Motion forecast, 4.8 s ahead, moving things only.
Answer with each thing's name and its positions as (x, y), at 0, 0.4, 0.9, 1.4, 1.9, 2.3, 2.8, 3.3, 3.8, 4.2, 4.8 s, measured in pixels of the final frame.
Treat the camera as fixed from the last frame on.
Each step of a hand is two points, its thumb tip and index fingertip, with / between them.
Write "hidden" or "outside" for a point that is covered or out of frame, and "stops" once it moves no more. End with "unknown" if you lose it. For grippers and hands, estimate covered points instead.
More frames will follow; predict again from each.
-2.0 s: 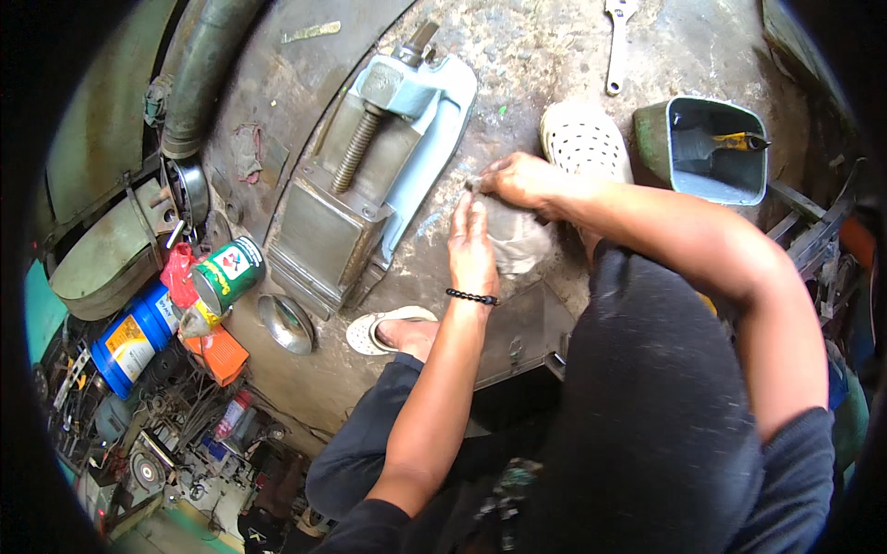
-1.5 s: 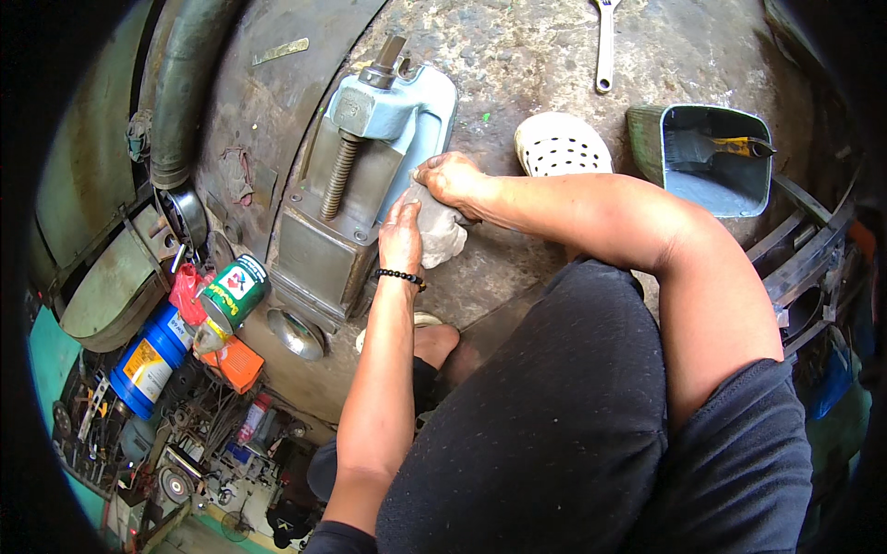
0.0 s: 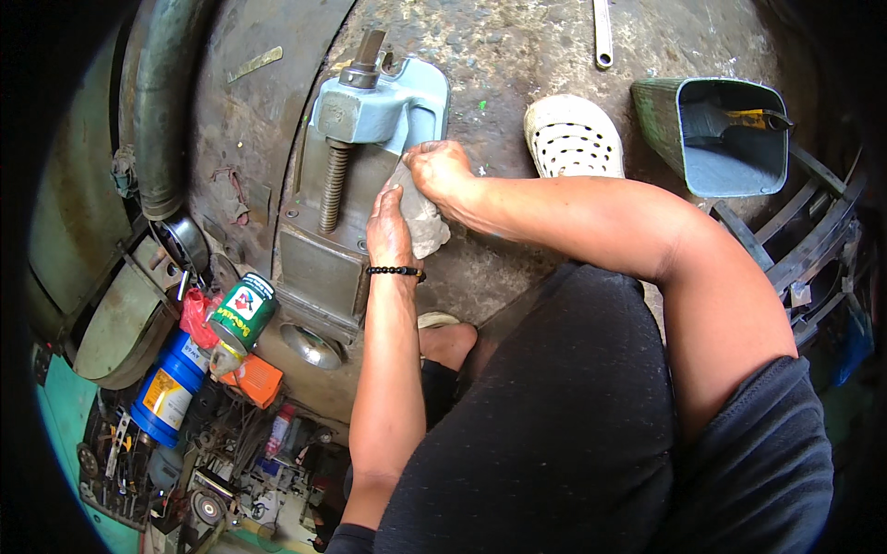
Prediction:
dirty grey cloth rag: (420, 219) (418, 219) (417, 223) (413, 252) (424, 223) (418, 220) (413, 237) (446, 256) (434, 229) (426, 233) (424, 270)
left hand: (391, 187)/(405, 173) (391, 193)/(404, 179) (391, 199)/(401, 183) (391, 225)/(397, 206) (397, 191)/(413, 186) (391, 192)/(408, 181) (387, 210)/(400, 198) (410, 220)/(418, 212) (410, 198)/(404, 189) (399, 203)/(397, 193) (395, 244)/(399, 232)
right hand: (409, 158)/(402, 162) (412, 164)/(402, 158) (408, 173)/(403, 158) (408, 201)/(391, 188) (415, 172)/(409, 164) (408, 164)/(398, 152) (405, 188)/(382, 178) (424, 203)/(408, 200) (427, 180)/(416, 162) (412, 185)/(408, 162) (404, 231)/(393, 205)

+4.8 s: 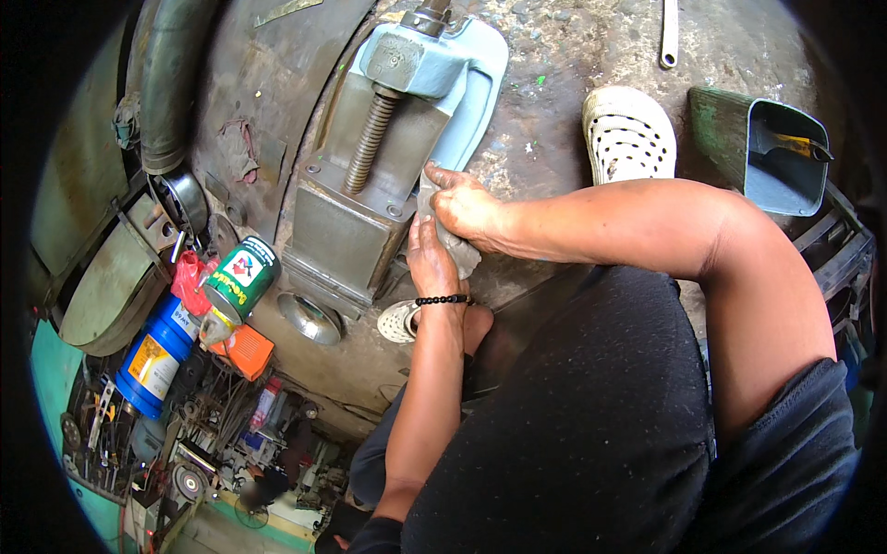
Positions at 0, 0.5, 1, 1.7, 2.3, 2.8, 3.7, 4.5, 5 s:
dirty grey cloth rag: (453, 245) (459, 255) (520, 258) (516, 236) (466, 197) (463, 193) (449, 208) (463, 210) (477, 214)
left hand: (426, 214)/(428, 202) (434, 233)/(436, 223) (463, 213)/(474, 200) (480, 223)/(473, 193) (439, 162)/(445, 153) (434, 155)/(442, 147) (417, 167)/(430, 158) (433, 167)/(434, 161) (449, 165)/(444, 152)
right hand: (438, 201)/(425, 172) (428, 219)/(418, 206) (483, 222)/(468, 224) (474, 187)/(473, 193) (458, 144)/(449, 151) (454, 135)/(448, 133) (446, 149)/(452, 131) (455, 152)/(459, 131) (460, 164)/(456, 163)

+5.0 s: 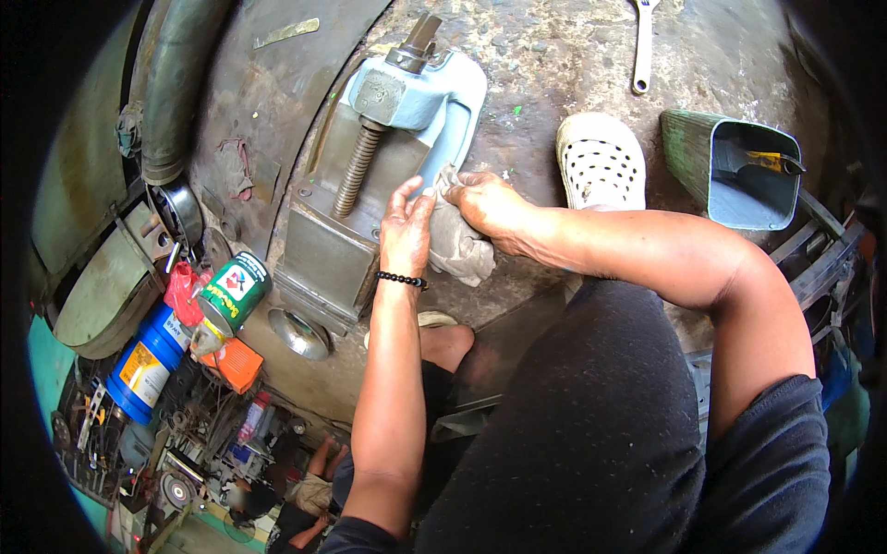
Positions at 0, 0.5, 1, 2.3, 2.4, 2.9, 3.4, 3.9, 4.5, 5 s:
dirty grey cloth rag: (456, 238) (461, 236) (468, 234) (447, 215) (446, 215) (463, 228) (447, 227) (429, 272) (479, 264) (438, 257)
left hand: (430, 192)/(426, 179) (430, 193)/(437, 187) (445, 188)/(441, 188) (416, 181)/(426, 175) (416, 182)/(425, 176) (434, 193)/(442, 191) (418, 195)/(435, 187) (399, 253)/(417, 239) (437, 246)/(464, 242) (404, 241)/(421, 229)
right hand: (440, 191)/(438, 190) (440, 189)/(443, 172) (451, 180)/(449, 190) (432, 159)/(424, 158) (431, 159)/(425, 162) (449, 172)/(443, 171) (427, 170)/(430, 159) (403, 236)/(403, 216) (444, 224)/(434, 217) (421, 222)/(408, 213)

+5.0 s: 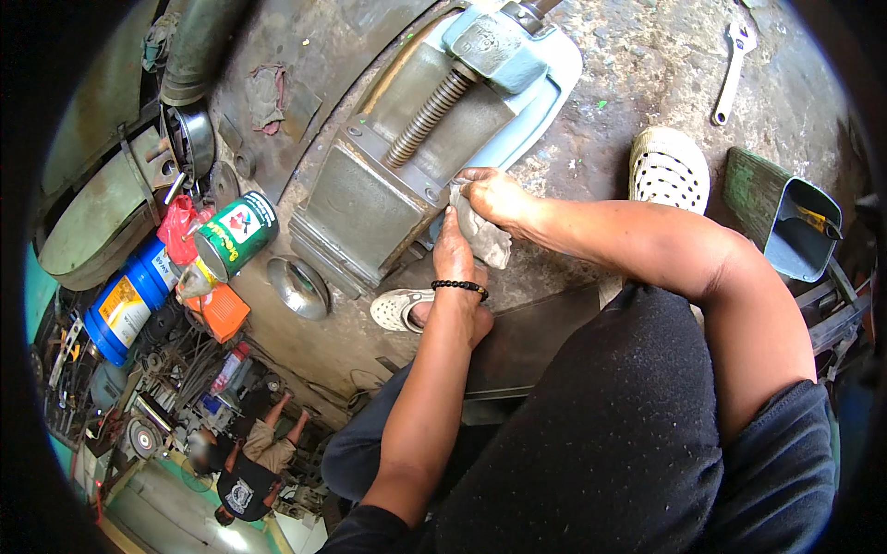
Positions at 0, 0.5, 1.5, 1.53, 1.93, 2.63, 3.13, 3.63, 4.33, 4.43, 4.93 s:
dirty grey cloth rag: (480, 233) (497, 244) (487, 246) (487, 246) (496, 253) (491, 240) (487, 231) (506, 257) (500, 247) (503, 250) (484, 234)
left hand: (447, 208)/(466, 199) (462, 214)/(480, 210) (449, 216)/(467, 208) (450, 218)/(468, 210) (462, 226)/(478, 219) (460, 222)/(473, 218) (456, 217)/(467, 211) (469, 244)/(471, 237) (465, 235)/(464, 226) (469, 243)/(466, 233) (452, 225)/(457, 214)
right hand: (471, 192)/(455, 180) (473, 206)/(471, 204) (461, 197)/(464, 187) (461, 201)/(465, 187) (480, 221)/(481, 214) (476, 206)/(474, 204) (473, 192)/(462, 184) (489, 209)/(479, 202) (486, 218)/(493, 216) (489, 212)/(489, 209) (474, 197)/(463, 187)

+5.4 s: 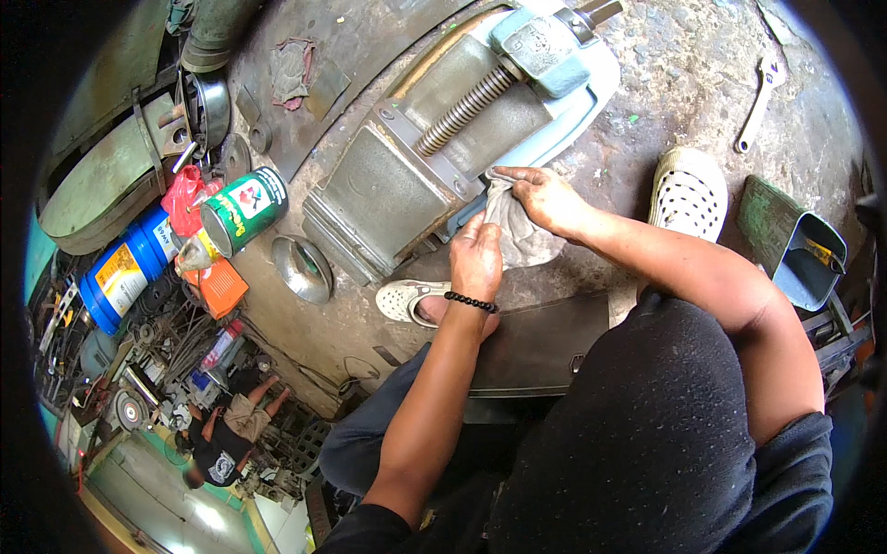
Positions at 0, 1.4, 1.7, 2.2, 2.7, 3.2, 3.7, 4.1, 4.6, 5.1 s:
dirty grey cloth rag: (521, 230) (514, 253) (508, 236) (505, 243) (523, 242) (504, 244) (522, 250) (499, 250) (530, 238) (572, 253)
left hand: (491, 228)/(493, 217) (482, 247)/(482, 232) (482, 232)/(479, 218) (475, 234)/(476, 220) (503, 240)/(499, 221) (480, 235)/(475, 217) (499, 244)/(489, 224) (483, 236)/(469, 219) (508, 240)/(494, 214) (547, 253)/(530, 234)
right hand: (517, 185)/(504, 182) (504, 207)/(479, 193) (501, 199)/(481, 187) (491, 203)/(475, 189) (514, 201)/(501, 186) (491, 210)/(485, 196) (514, 200)/(494, 187) (489, 216)/(484, 206) (522, 193)/(505, 184) (560, 219)/(547, 199)

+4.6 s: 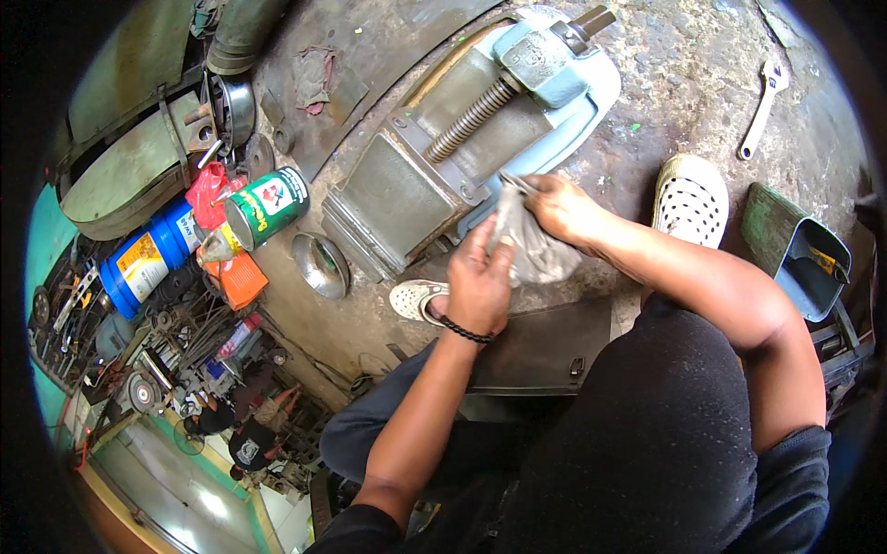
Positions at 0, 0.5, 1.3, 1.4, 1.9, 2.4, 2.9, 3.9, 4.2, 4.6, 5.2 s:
dirty grey cloth rag: (532, 242) (574, 258) (609, 233) (625, 237) (575, 292) (578, 283) (662, 251) (761, 241) (771, 214) (742, 151) (682, 54)
left hand: (509, 242)/(498, 218) (549, 257)/(535, 239) (580, 209)/(571, 192) (596, 209)/(587, 191) (564, 271)/(563, 255) (572, 260)/(564, 239) (647, 220)/(649, 201) (730, 190)/(722, 166) (758, 195)/(755, 148) (720, 117)/(726, 133) (656, 64)/(669, 62)
right hand: (526, 199)/(511, 190) (561, 224)/(552, 206) (644, 181)/(634, 156) (701, 187)/(687, 156) (805, 325)/(806, 294) (829, 301)/(830, 272) (835, 330)/(838, 305) (797, 232)/(788, 220) (785, 187)/(778, 175) (737, 113)/(732, 113) (618, 24)/(623, 23)

